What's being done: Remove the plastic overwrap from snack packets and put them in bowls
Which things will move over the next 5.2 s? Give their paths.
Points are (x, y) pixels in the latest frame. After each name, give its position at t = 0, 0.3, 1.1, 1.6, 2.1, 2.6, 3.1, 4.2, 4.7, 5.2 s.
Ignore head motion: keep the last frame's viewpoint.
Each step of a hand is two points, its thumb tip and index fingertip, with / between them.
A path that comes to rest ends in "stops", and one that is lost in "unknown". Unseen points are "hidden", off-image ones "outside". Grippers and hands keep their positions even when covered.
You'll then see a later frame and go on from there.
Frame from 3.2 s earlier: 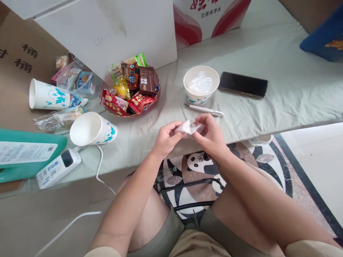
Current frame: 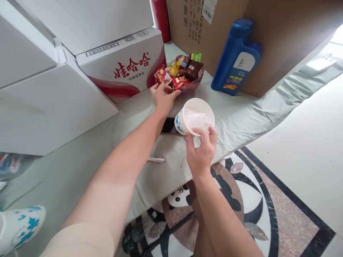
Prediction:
folded clear plastic wrap: (198, 120) (200, 120) (204, 105) (196, 71) (182, 58) (177, 63) stops
white paper bowl with blue leaves: (195, 119) (198, 119) (204, 107) (195, 79) (184, 66) (187, 70) stops
red bowl full of snack packets: (180, 75) (188, 70) (183, 60) (183, 60) (183, 60) (183, 60) hidden hidden hidden hidden
clear plastic bowl: outside outside outside outside outside outside outside outside (79, 182) (76, 174)
white paper bowl with blue leaves: (19, 228) (19, 228) (19, 228) (19, 228) (19, 228) (19, 228) (19, 228) (19, 228) (2, 235) (84, 175)
blue and maroon snack packet pair: (5, 165) (5, 165) (5, 165) (5, 165) (5, 165) (5, 165) (5, 165) outside (81, 186) (78, 178)
left hand: (176, 93)/(171, 91) (187, 88)/(181, 85) (172, 98)/(176, 97) (172, 103)/(176, 98) (172, 103)/(176, 98) (126, 113)/(129, 113) outside outside (33, 234)/(32, 219) unknown
right hand: (190, 134)/(191, 131) (193, 135)/(194, 132) (199, 119)/(202, 115) (190, 89)/(193, 75) (186, 81)/(183, 55) (159, 147)/(157, 131) (83, 234)/(80, 214) outside (91, 207)/(80, 210) (116, 185)/(114, 164)

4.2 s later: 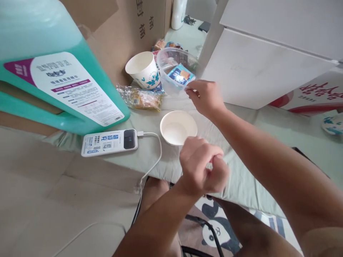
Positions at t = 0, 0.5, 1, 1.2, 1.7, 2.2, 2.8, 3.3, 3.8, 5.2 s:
clear plastic bowl: (177, 71) (272, 143) (260, 132) (256, 128) stops
white paper bowl with blue leaves: (178, 128) (179, 122) (271, 140) (316, 148) (291, 146) (283, 138) stops
blue and maroon snack packet pair: (181, 76) (257, 143) (261, 137) (262, 134) (262, 134) (262, 134) (252, 120) (280, 180) (269, 172) (270, 183)
clear plastic overwrap sheet: hidden hidden hidden hidden hidden hidden hidden (275, 177) (265, 169) (267, 182)
white utility knife: (274, 166) (274, 166) (274, 166) (274, 166) (274, 166) (274, 166) (266, 157) (302, 168) (296, 174) (321, 191)
left hand: (215, 152)/(223, 160) (205, 142)/(209, 132) unknown
right hand: (191, 92)/(186, 95) (262, 166)/(253, 160) (299, 171)/(326, 160) (297, 170)/(325, 160) (284, 169)/(297, 154) (274, 167)/(276, 152) (270, 163)/(261, 156) (296, 174)/(291, 174) (292, 177)/(279, 165) (338, 188)/(315, 185)

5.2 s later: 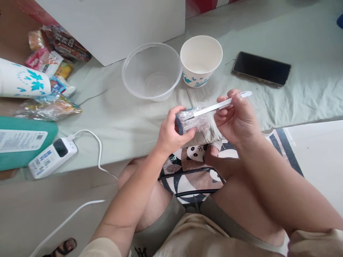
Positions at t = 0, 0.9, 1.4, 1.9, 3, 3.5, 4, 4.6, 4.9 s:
blue and maroon snack packet pair: (191, 122) (186, 112) (186, 110) (189, 111) (185, 121) (180, 119) (189, 114) (199, 108) (208, 106)
clear plastic overwrap sheet: (193, 121) (188, 110) (188, 107) (182, 111) (183, 118) (172, 125) (177, 121) (145, 104) (156, 107)
white utility knife: (220, 105) (227, 99) (238, 99) (233, 102) stops
left hand: (193, 129)/(185, 108) (186, 123)/(180, 102) (188, 122)/(180, 108) (163, 113)/(165, 110) (162, 123)/(157, 113) (144, 107)/(147, 120) (132, 107)/(146, 114) (96, 106)/(91, 109) (110, 110)/(108, 114)
right hand: (231, 91)/(229, 99) (230, 90)/(238, 92) (240, 96)/(254, 88) (229, 100)/(234, 84) (202, 123)/(193, 121) (184, 129)/(186, 110) (185, 119)/(192, 105) (211, 111)/(196, 107) (221, 105)/(201, 101)

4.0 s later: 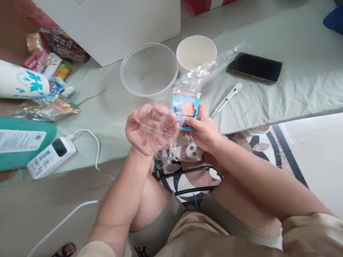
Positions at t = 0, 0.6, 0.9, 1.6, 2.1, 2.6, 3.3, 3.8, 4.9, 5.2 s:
blue and maroon snack packet pair: (185, 111) (196, 104) (206, 102) (198, 111) (189, 119) (204, 107) (200, 54) (154, 75) stops
clear plastic overwrap sheet: (174, 118) (143, 102) (154, 105) (139, 95) (127, 96) (129, 102) (167, 129) (170, 155) (181, 118) (178, 118)
left hand: (131, 105)/(144, 111) (95, 104)/(90, 107) (109, 109)/(107, 112) (99, 106)/(96, 114) (85, 108)/(83, 115) (83, 110)/(82, 118) (152, 137)/(145, 143) (150, 137)/(141, 142) (154, 111)/(155, 109) (143, 103)/(141, 108)
right hand: (182, 115)/(189, 103) (206, 107)/(193, 104) (216, 100)/(197, 98) (206, 105)/(185, 106) (195, 113)/(183, 114) (209, 104)/(204, 93) (199, 39)/(210, 38) (176, 74)/(176, 66) (210, 90)/(205, 101) (219, 83)/(211, 97)

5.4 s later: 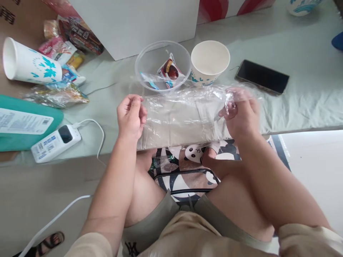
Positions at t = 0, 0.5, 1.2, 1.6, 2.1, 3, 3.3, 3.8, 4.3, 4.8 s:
clear plastic overwrap sheet: (188, 114) (193, 117) (192, 121) (190, 120) (185, 137) (205, 126) (188, 127) (184, 127) (189, 118) (185, 120)
left hand: (142, 93)/(141, 102) (151, 103)/(148, 104) (148, 112)/(149, 111) (160, 122)/(158, 104) (156, 137)/(169, 131) (197, 138)/(197, 110) (180, 113)/(180, 111) (161, 103)/(169, 114) (182, 116)/(176, 111) (165, 107)/(165, 116)
right hand: (229, 93)/(225, 98) (225, 102)/(232, 106) (232, 102)/(238, 102) (239, 100)/(240, 95) (200, 129)/(195, 103) (195, 112)/(201, 121) (196, 110)/(202, 115) (207, 106)/(203, 109) (200, 109)/(203, 99) (204, 109)/(200, 113)

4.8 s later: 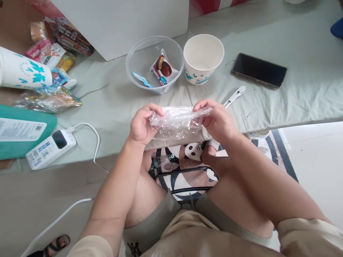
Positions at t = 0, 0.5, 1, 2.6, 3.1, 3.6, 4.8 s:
clear plastic overwrap sheet: (180, 120) (182, 138) (181, 127) hidden hidden hidden hidden
plastic-wrapped yellow snack packet: (49, 100) (49, 100) (49, 100) (49, 100) (48, 105) (112, 119) (185, 102)
plastic-wrapped blue and white snack packet: (62, 79) (62, 79) (62, 79) (62, 79) (89, 77) (147, 71) (153, 121)
left hand: (158, 107)/(158, 117) (174, 128)/(170, 103) (178, 120)/(178, 114) (117, 94)/(118, 106) unknown
right hand: (199, 107)/(195, 112) (184, 134)/(187, 132) (195, 114)/(189, 121) (69, 106)/(45, 83) (51, 108)/(56, 96) (126, 117)/(134, 93) (202, 109)/(203, 87)

